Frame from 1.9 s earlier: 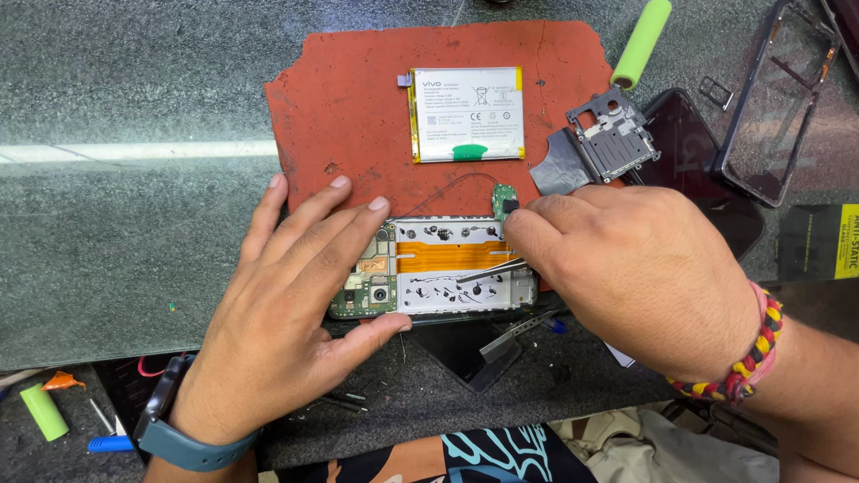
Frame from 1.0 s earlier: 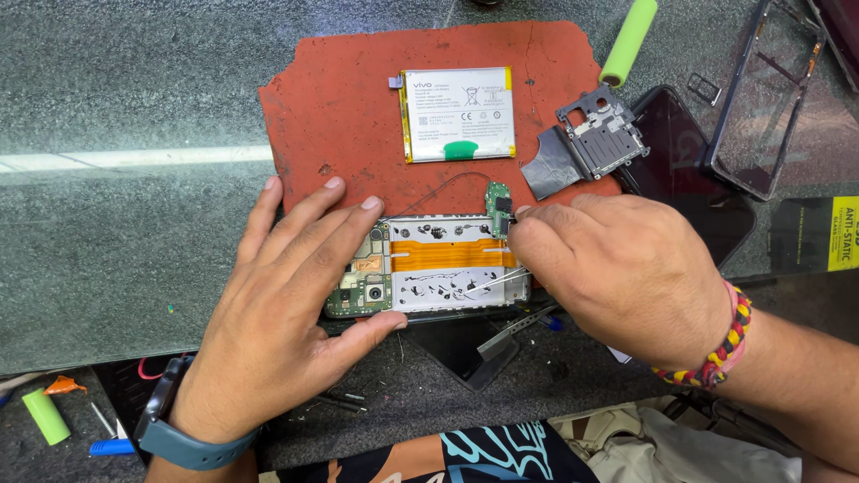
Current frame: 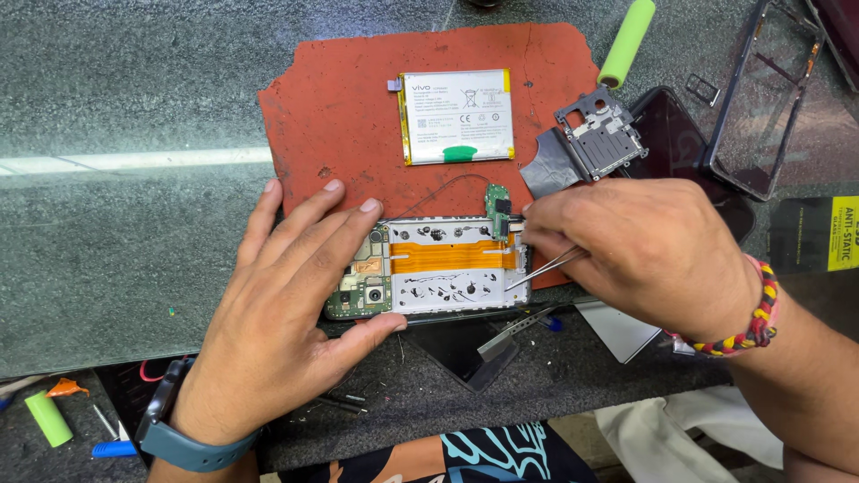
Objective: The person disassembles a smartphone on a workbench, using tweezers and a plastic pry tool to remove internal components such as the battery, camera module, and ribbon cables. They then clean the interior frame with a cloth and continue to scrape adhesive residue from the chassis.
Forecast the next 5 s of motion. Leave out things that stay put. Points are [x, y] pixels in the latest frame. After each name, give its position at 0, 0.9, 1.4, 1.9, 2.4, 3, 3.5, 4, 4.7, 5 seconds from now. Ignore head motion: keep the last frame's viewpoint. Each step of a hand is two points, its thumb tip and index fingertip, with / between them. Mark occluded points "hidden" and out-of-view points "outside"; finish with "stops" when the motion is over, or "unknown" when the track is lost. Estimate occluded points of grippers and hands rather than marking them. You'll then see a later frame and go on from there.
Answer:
opened smartphone chassis: [425, 268] [427, 268] [428, 267] [429, 266] [430, 266] [431, 269] [431, 272] [431, 273] [445, 278] [453, 284]
metal tweezers: [557, 262] [646, 277] [620, 266] [574, 248] [571, 259] [622, 294] [604, 252] [607, 249] [618, 237] [638, 250]
small green circuit board with wire: [498, 211] [498, 211] [498, 211] [510, 206] [512, 206] [477, 283] stops
yellow-backed flexible display panel: hidden hidden hidden hidden hidden hidden [421, 224] [456, 228] [448, 232] [518, 241]
left hand: [400, 329]/[370, 208] [400, 331]/[375, 210] [401, 332]/[377, 211] [405, 331]/[376, 206] [409, 330]/[378, 205] [403, 332]/[376, 212] [403, 332]/[381, 224] [402, 333]/[393, 238] stops
right hand: [534, 241]/[542, 222] [593, 260]/[603, 239] [573, 254]/[581, 221] [532, 244]/[539, 201] [539, 232]/[545, 213] [558, 259]/[577, 225] [550, 241]/[550, 222] [546, 244]/[555, 230] [566, 258]/[549, 232] [574, 262]/[557, 239]

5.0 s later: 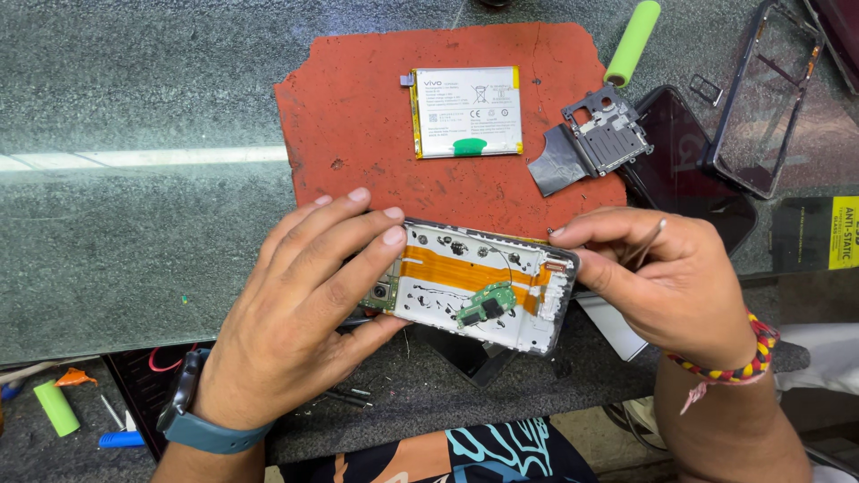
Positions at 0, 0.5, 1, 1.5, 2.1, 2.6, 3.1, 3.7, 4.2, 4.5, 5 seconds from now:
opened smartphone chassis: [459, 280] [458, 299] [452, 279] [437, 258] [435, 258] [434, 258] [422, 277] [435, 264] [435, 264] [430, 277] [429, 286]
metal tweezers: [642, 248] [618, 266] [784, 196] [776, 186] [493, 306] [506, 263] [400, 206] [379, 166] [370, 160] [372, 193] [346, 198]
small green circuit board with wire: [486, 305] [486, 305] [486, 305] [486, 305] [469, 277] [454, 265] [457, 268] stops
yellow-backed flexible display panel: [523, 237] [478, 251] [582, 154] [597, 131] stops
left hand: [403, 327]/[397, 234] [396, 332]/[382, 224] [400, 326]/[372, 209] [412, 331]/[392, 215] [424, 340]/[399, 206] [431, 340]/[369, 180] [418, 308]/[282, 145] [401, 274]/[279, 139] [404, 272]/[282, 136] [403, 276]/[283, 137] [394, 272]/[256, 136]
right hand: [578, 260]/[562, 238] [558, 285]/[537, 233] [691, 194]/[703, 154] [675, 173]/[713, 147] [505, 285]/[473, 259] [472, 256]/[469, 225] [382, 258]/[360, 238] [384, 223]/[375, 238] [379, 217]/[375, 236] [381, 245]/[383, 242] [379, 244]/[382, 232]

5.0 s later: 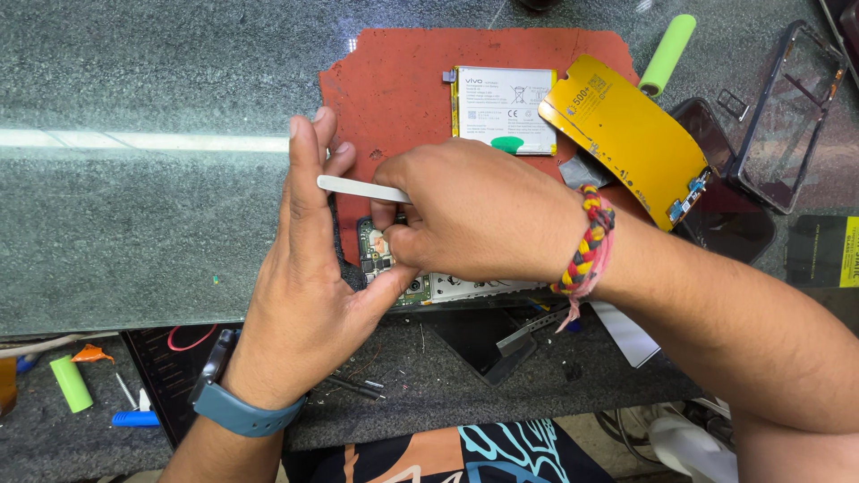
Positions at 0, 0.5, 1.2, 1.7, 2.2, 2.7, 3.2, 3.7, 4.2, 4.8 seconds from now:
opened smartphone chassis: [448, 282] [452, 272] [447, 271] [454, 261] stops
metal tweezers: [369, 190] [401, 230] [381, 236] [423, 215] [427, 215] [407, 227] [403, 217] [393, 216] [434, 185] [464, 208]
left hand: [411, 267]/[292, 122] [423, 272]/[301, 120] [421, 272]/[305, 122] [422, 274]/[305, 125] [421, 272]/[365, 158] [424, 274]/[370, 179] [423, 271]/[378, 190] [421, 276]/[403, 256] [421, 275]/[417, 250] [422, 274]/[416, 251]
right hand: [399, 238]/[402, 226] [411, 251]/[372, 231] [415, 238]/[396, 217] [449, 227]/[424, 204] [459, 224]/[425, 202] [430, 235]/[401, 212] [438, 223]/[414, 202] [429, 224]/[409, 199] [452, 206]/[423, 177] [496, 220]/[482, 205]

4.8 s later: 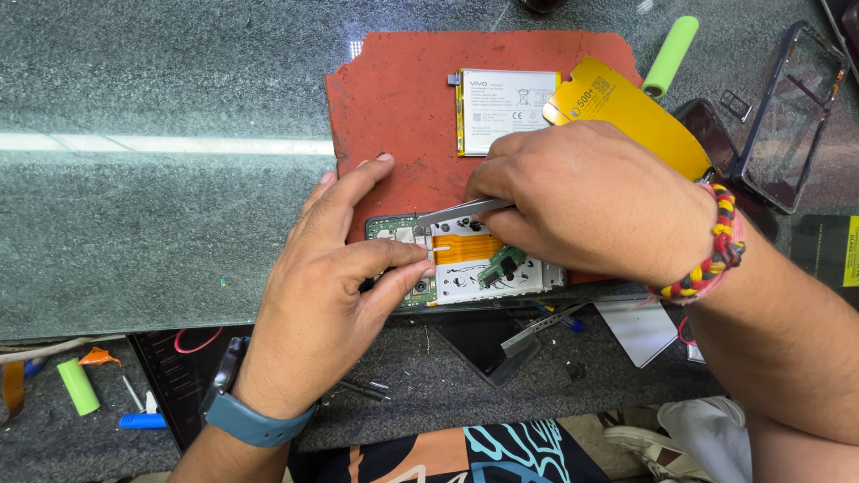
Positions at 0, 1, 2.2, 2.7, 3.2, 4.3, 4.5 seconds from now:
metal tweezers: [467, 209] [495, 211] [485, 214] [474, 199] [445, 217] [420, 221] [474, 156]
right hand: [500, 221]/[485, 206] [530, 219]/[517, 206] [492, 235]/[487, 204] [494, 206]/[474, 190] [457, 230]/[444, 206] [439, 236]/[433, 203] [478, 182]/[470, 159]

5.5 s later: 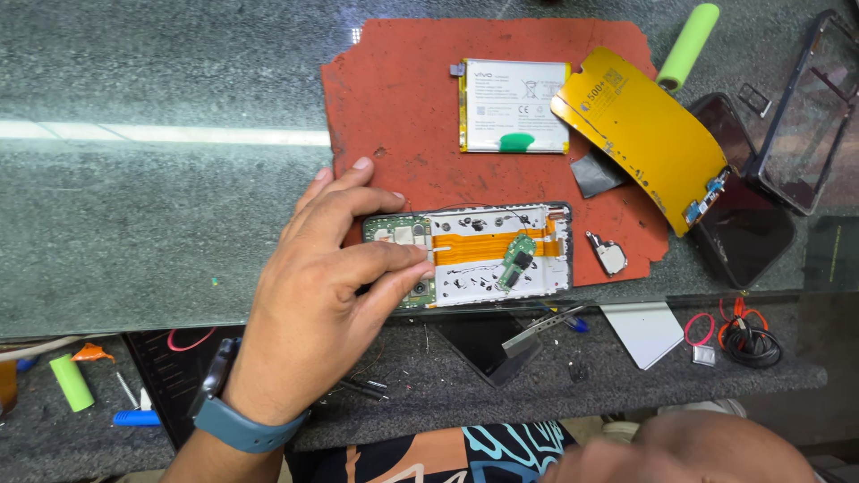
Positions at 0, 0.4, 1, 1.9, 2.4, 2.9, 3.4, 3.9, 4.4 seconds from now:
metal tweezers: hidden hidden hidden [525, 286] [508, 304] [452, 259] [530, 335] [557, 329] [512, 288]
left hand: [424, 274]/[418, 255] [424, 275]/[418, 255] [423, 276]/[418, 257] [430, 277]/[429, 257] [431, 276]/[432, 255] [430, 276]/[430, 254] [424, 262]/[418, 228] [388, 245]/[410, 213] [395, 253]/[405, 215]

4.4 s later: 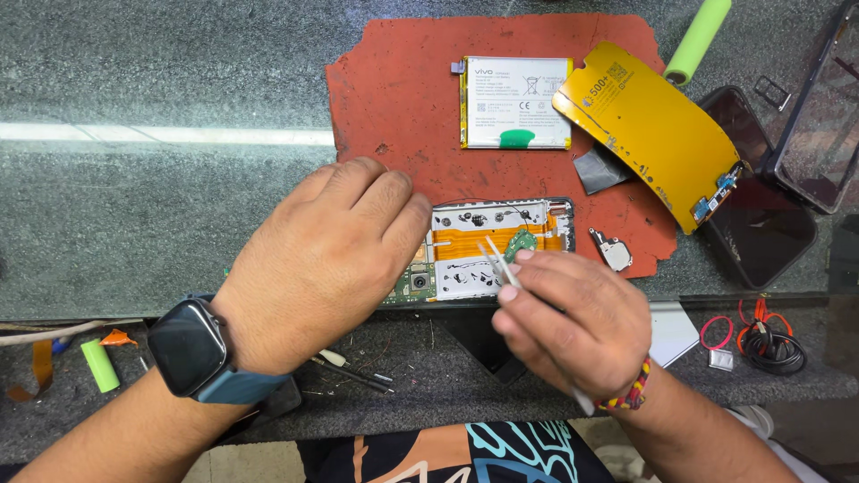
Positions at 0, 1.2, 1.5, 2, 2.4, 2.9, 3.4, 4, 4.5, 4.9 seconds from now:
metal tweezers: [517, 284] [441, 333] [483, 331] [605, 308] [558, 269] [570, 175] [614, 152] hidden hidden hidden
small green circuit board with wire: [521, 246] [521, 246] [521, 246] [521, 246] [511, 265] [491, 184] [467, 142] stops
left hand: [401, 249]/[412, 212] [404, 245]/[419, 205] [396, 265]/[411, 202] [389, 327]/[400, 255] [394, 322]/[402, 253] [414, 318]/[406, 251] [427, 324]/[409, 242] stops
right hand: [491, 315]/[502, 291] [423, 371]/[435, 338] [463, 395]/[467, 344] [545, 313]/[557, 305] [544, 282]/[531, 272] [510, 202]/[529, 190] [573, 167]/[555, 124] [599, 396]/[626, 400] [549, 367]/[552, 341] [536, 360]/[535, 340]

